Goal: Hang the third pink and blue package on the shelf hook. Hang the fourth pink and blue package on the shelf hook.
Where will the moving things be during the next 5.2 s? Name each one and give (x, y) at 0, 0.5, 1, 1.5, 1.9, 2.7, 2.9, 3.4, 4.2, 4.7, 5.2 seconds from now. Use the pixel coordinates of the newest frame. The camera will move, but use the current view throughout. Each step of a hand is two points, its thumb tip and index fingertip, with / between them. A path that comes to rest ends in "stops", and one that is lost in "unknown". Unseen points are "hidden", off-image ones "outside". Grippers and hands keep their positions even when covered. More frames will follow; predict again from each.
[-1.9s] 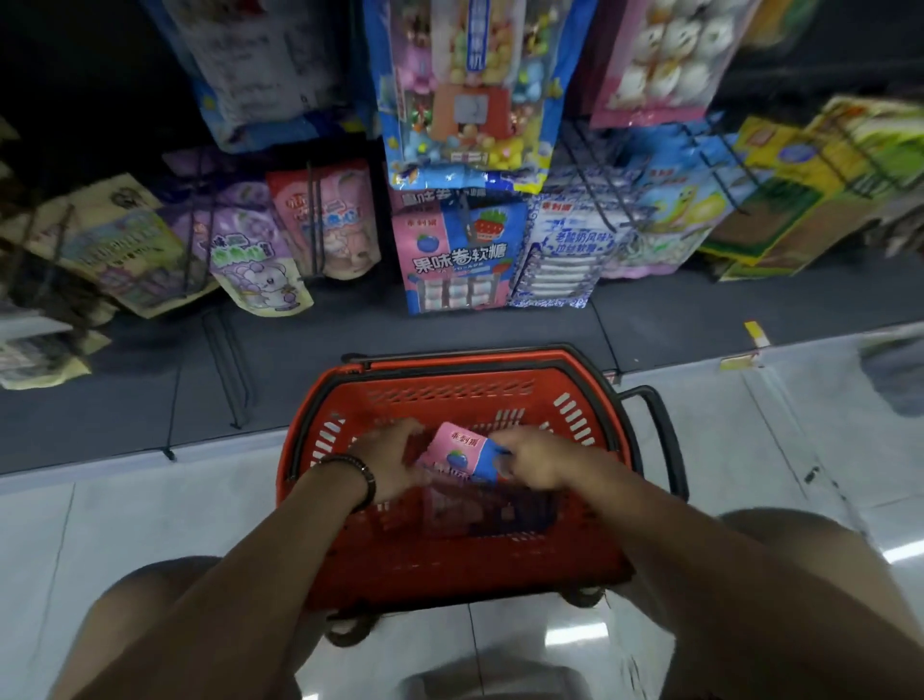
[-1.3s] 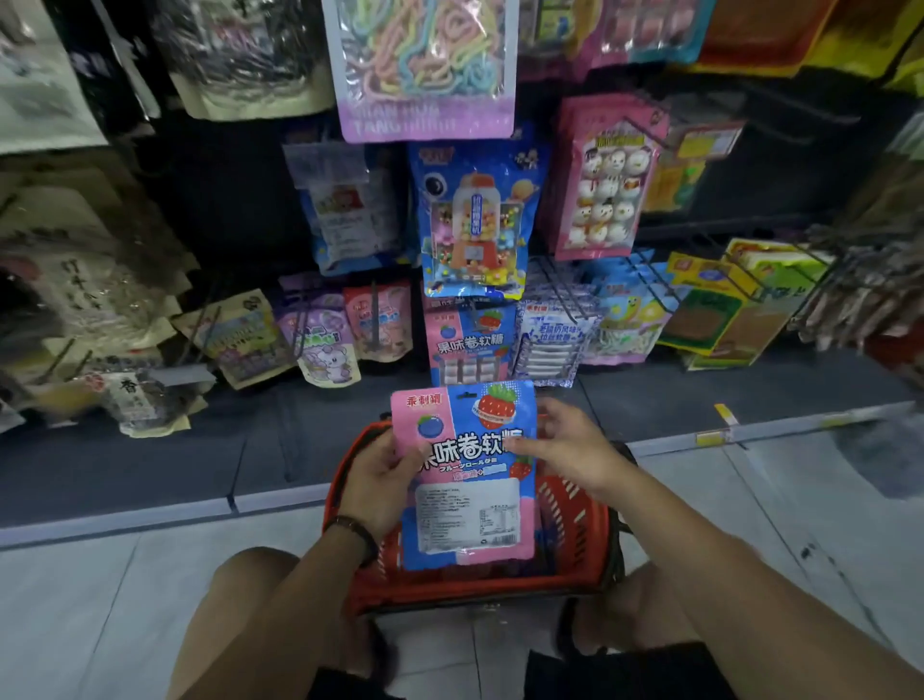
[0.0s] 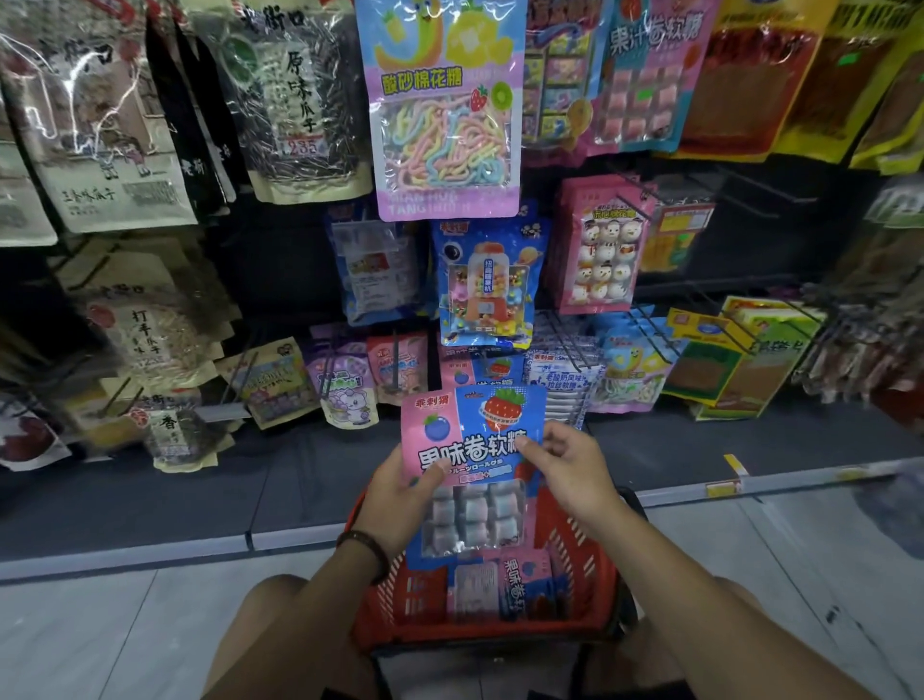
pink and blue candy package: (472, 471) (483, 434) (488, 406) (486, 400) (485, 397) (483, 381) stops
pink and blue candy package: (502, 589) (502, 589) (502, 589) (502, 589) (502, 589) (502, 589) (502, 589) (498, 576) (482, 544) (482, 508) (481, 479)
left hand: (444, 462)/(444, 444) (456, 442)/(449, 444) (461, 399)/(471, 401) (456, 385)/(462, 387) (457, 376)/(466, 383) (465, 472)/(467, 463) (468, 520)/(472, 520) (470, 519)/(465, 522) (459, 547)/(456, 510) (442, 486)/(447, 470) (491, 530)/(461, 488)
right hand: (519, 440)/(521, 449) (524, 418)/(531, 425) (517, 386)/(513, 393) (514, 371)/(509, 385) (511, 365)/(508, 387) (514, 479)/(520, 490) (523, 551)/(532, 556) (514, 597)/(531, 600) (504, 527)/(501, 532) (518, 486)/(515, 469) (511, 482)/(507, 463)

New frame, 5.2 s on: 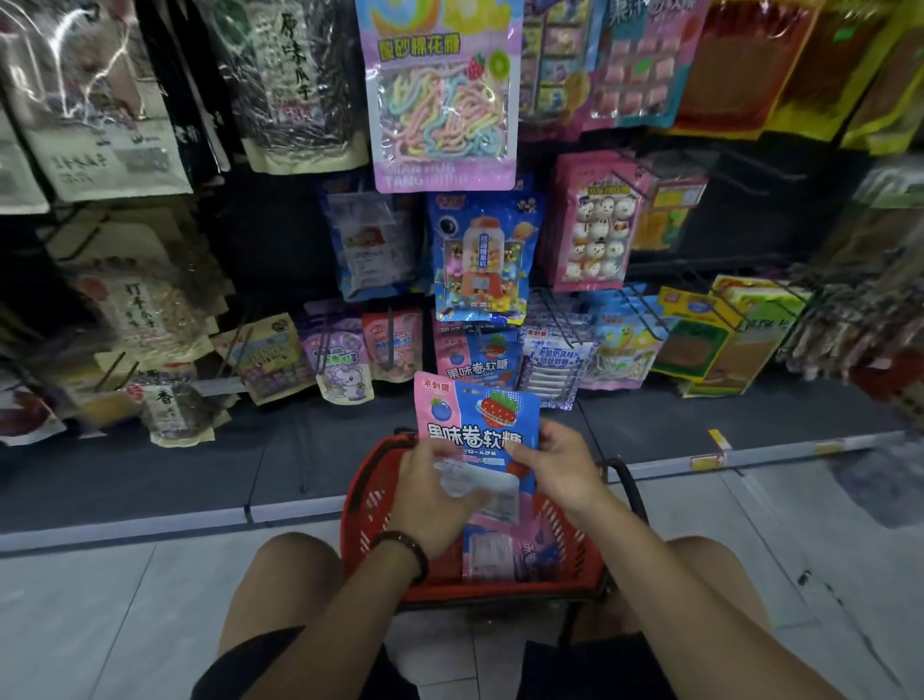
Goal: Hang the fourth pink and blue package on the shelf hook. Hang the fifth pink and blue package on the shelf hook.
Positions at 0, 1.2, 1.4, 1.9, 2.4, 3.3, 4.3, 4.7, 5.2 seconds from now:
pink and blue candy package: (476, 447) (485, 406) (489, 392) (484, 386) (483, 378) (476, 371) stops
pink and blue candy package: (508, 556) (508, 556) (508, 556) (508, 556) (508, 556) (508, 556) (498, 537) (480, 534) (470, 485)
left hand: (486, 494)/(458, 455) (455, 404)/(458, 397) (459, 394)/(460, 390) (457, 367)/(464, 369) (456, 358)/(457, 362) (471, 440)/(470, 441) (473, 467)/(473, 466) (461, 494)/(458, 474) (456, 482)/(457, 468)
right hand: (505, 450)/(502, 432) (524, 392)/(532, 393) (518, 377)/(516, 376) (511, 361)/(510, 375) (509, 348)/(515, 373) (512, 478)/(519, 488) (508, 533)/(518, 532) (500, 508)/(496, 509) (497, 442)/(507, 401)

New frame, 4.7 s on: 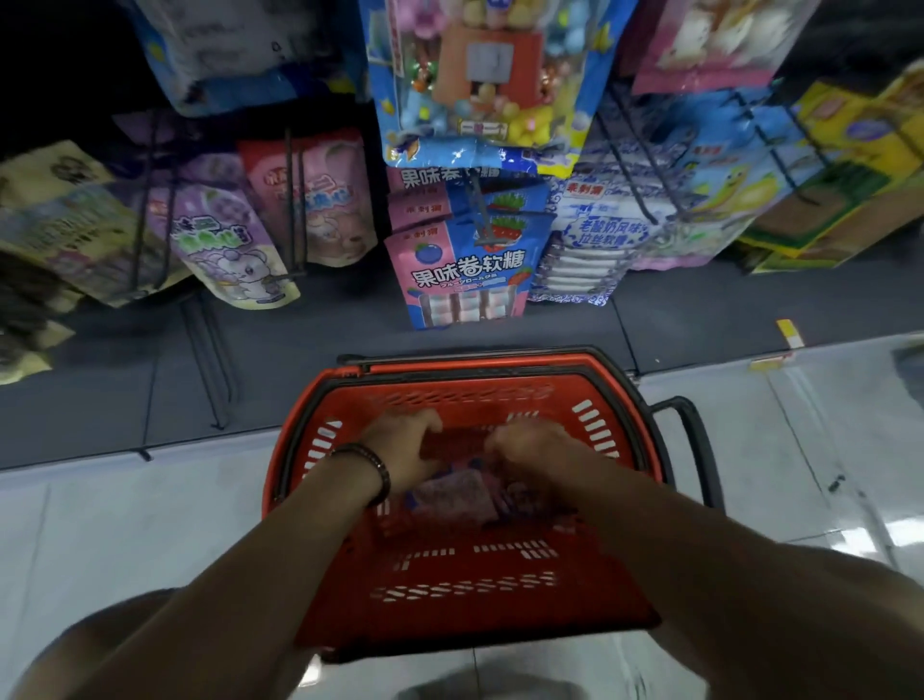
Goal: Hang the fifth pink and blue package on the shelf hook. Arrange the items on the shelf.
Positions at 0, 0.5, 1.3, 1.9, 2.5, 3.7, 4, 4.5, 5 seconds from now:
pink and blue candy package: (474, 494) (464, 483) (500, 517) (496, 399) (487, 297) (482, 283) (484, 283) (482, 284) (481, 276)
left hand: (447, 470)/(441, 430) (440, 496)/(441, 463) (576, 635)/(503, 505) (452, 400)/(456, 387) (446, 283)/(444, 291) (424, 256)/(441, 262) (429, 246)/(444, 255) (421, 251)/(440, 267) (472, 330)/(462, 266)
right hand: (503, 464)/(496, 458) (517, 436)/(537, 356) (507, 564)/(506, 524) (582, 348)/(594, 380) (538, 274)/(542, 286) (535, 243)/(539, 282) (538, 241)/(530, 280) (525, 248)/(524, 273) (492, 332)/(508, 260)

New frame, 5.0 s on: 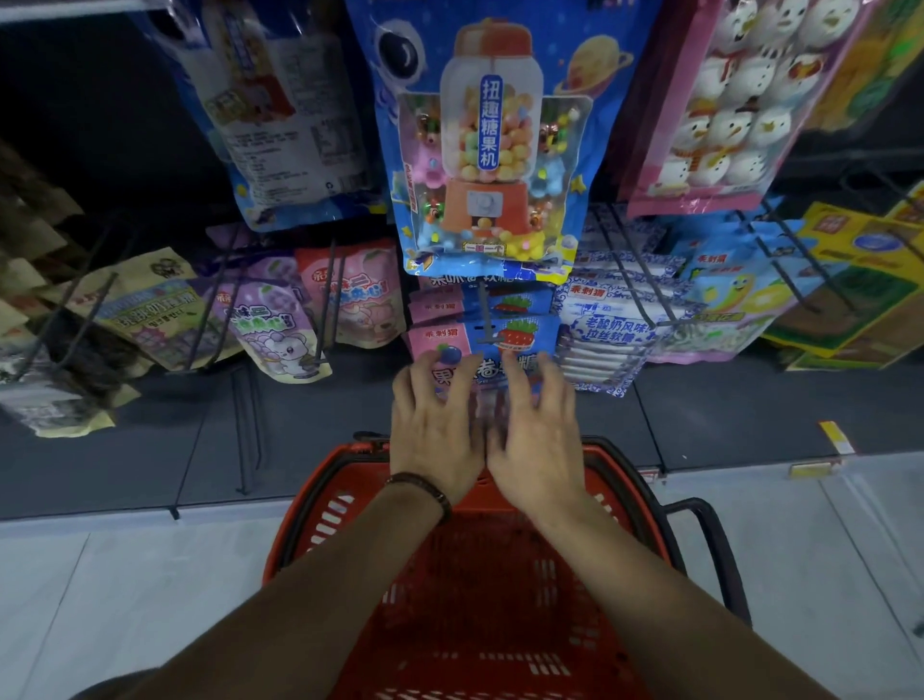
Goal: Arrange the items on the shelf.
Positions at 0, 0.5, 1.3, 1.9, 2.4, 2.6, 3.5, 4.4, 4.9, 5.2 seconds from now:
pink and blue candy package: (484, 368) (479, 328) (487, 327) stops
white and blue yogurt candy packs: (609, 332) (609, 332) (609, 332) (607, 315) (612, 290) (617, 286) (771, 241) stops
left hand: (475, 418)/(469, 357) (485, 377)/(466, 301) (506, 409)/(488, 345) (605, 403)/(605, 327) (614, 368)/(595, 294) (599, 375)/(594, 301) (506, 355)/(527, 259) (478, 230)/(481, 79) (474, 276)/(473, 164) (434, 291)/(438, 198)
right hand: (495, 421)/(512, 353) (491, 385)/(507, 306) (530, 401)/(526, 359) (620, 358)/(639, 301) (618, 324)/(634, 270) (626, 335)/(636, 283) (604, 343)/(600, 231) (531, 196)/(523, 30) (552, 247)/(538, 113) (576, 174)/(553, 42)

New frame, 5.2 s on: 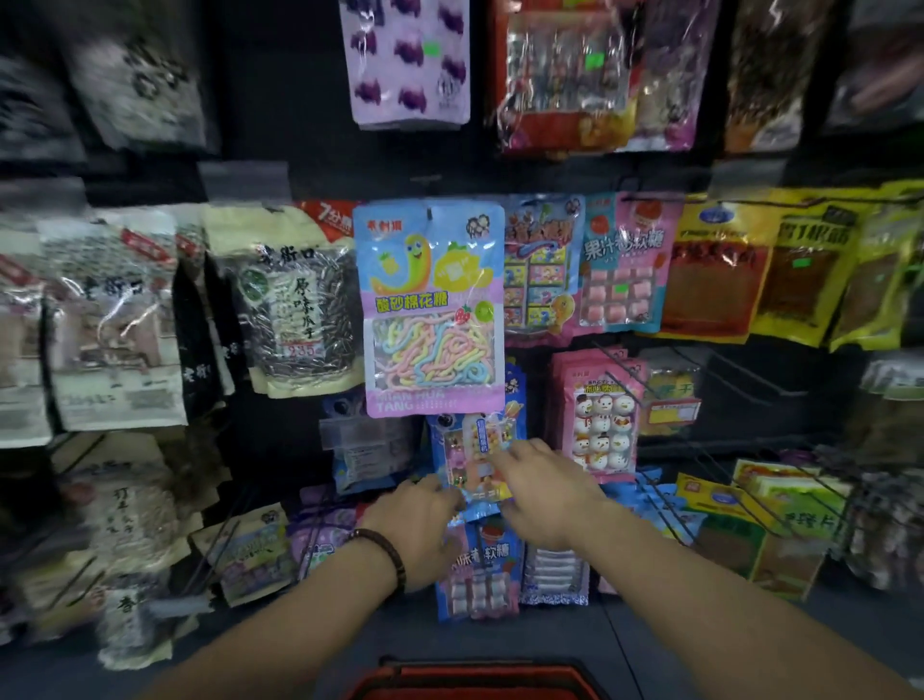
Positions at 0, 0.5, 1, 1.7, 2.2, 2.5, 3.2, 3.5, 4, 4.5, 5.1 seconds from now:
blue gumball machine candy bag: (478, 445) (447, 423) stops
blue and lilac marshmallow twist bag: (432, 306) (431, 297) (437, 295) (434, 288) (438, 294) stops
cream bag of black sunflower seeds: (293, 300) (293, 300) (293, 300) (293, 300) (297, 299) (297, 302) (313, 294) (301, 288) (308, 292) stops
white illustrated sunflower seed bag: (113, 325) (113, 325) (113, 325) (113, 325) (113, 325) (113, 325) (113, 325) (113, 325) (131, 325) (154, 323) (148, 320)
left hand: (462, 536)/(462, 501) (417, 382)/(413, 294) (427, 359)/(419, 258) (428, 336)/(420, 263) (299, 344)/(275, 269) (302, 364)/(268, 258) (325, 344)/(287, 247) (302, 349)/(272, 262) (139, 401)/(70, 275) (151, 399)/(105, 256) (144, 398)/(106, 269)
right hand: (504, 499)/(496, 458) (476, 360)/(459, 286) (453, 336)/(444, 252) (451, 315)/(445, 251) (358, 340)/(342, 270) (316, 353)/(301, 261) (327, 329)/(317, 257) (309, 345)/(303, 262) (150, 363)/(140, 262) (133, 388)/(140, 265) (145, 374)/(134, 271)

